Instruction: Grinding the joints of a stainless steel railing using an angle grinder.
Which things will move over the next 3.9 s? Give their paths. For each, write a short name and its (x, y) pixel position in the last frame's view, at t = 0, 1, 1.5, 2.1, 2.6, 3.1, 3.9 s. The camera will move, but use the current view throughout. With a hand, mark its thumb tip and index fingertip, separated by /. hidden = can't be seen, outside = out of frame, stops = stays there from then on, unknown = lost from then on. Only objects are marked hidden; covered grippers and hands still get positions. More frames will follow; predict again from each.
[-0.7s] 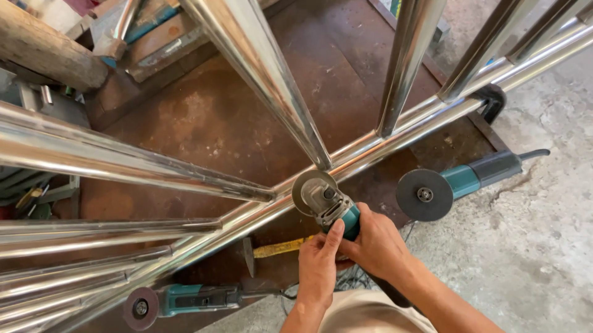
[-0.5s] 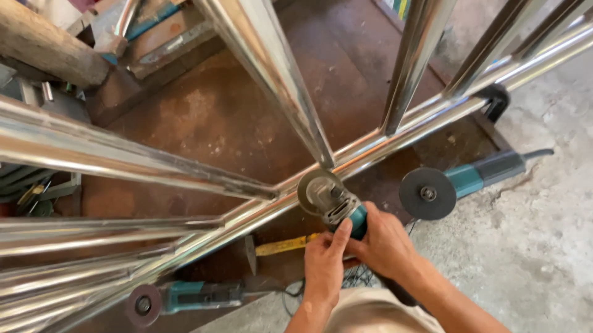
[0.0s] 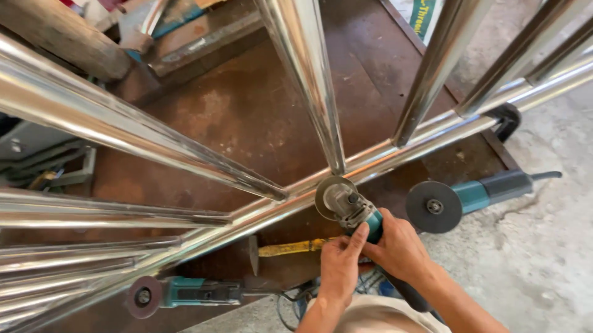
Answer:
teal angle grinder with metal head and thin disc: (367, 223) (369, 219) (376, 221) (376, 221) (378, 221) (346, 224) (335, 223)
left hand: (363, 230)/(365, 256) (363, 231)/(373, 248) (371, 230)/(378, 241) (372, 234)/(380, 234) (375, 230)/(378, 243) (341, 233)/(353, 233) (330, 232)/(345, 240)
right hand: (360, 243)/(375, 227) (357, 243)/(373, 223) (371, 242)/(385, 225) (374, 244)/(387, 225) (375, 239)/(387, 223) (354, 251)/(365, 222) (345, 245)/(350, 213)

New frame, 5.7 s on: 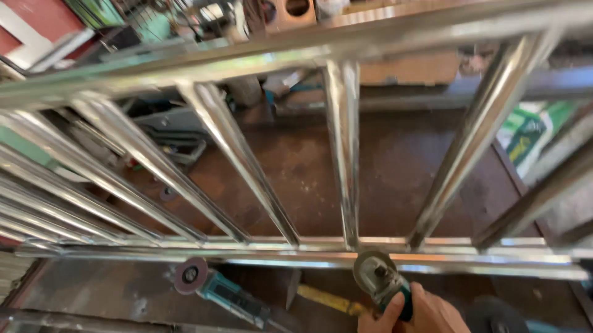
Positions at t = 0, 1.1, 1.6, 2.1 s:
teal angle grinder with metal head and thin disc: (395, 294) (394, 309) (392, 310) (388, 310)
left hand: (399, 305)/(389, 304) (393, 319)/(378, 327) (393, 318)/(376, 328) (388, 318)/(369, 330)
right hand: (399, 309)/(409, 299) (369, 315)/(390, 311) (370, 316)/(389, 309) (365, 316)/(381, 309)

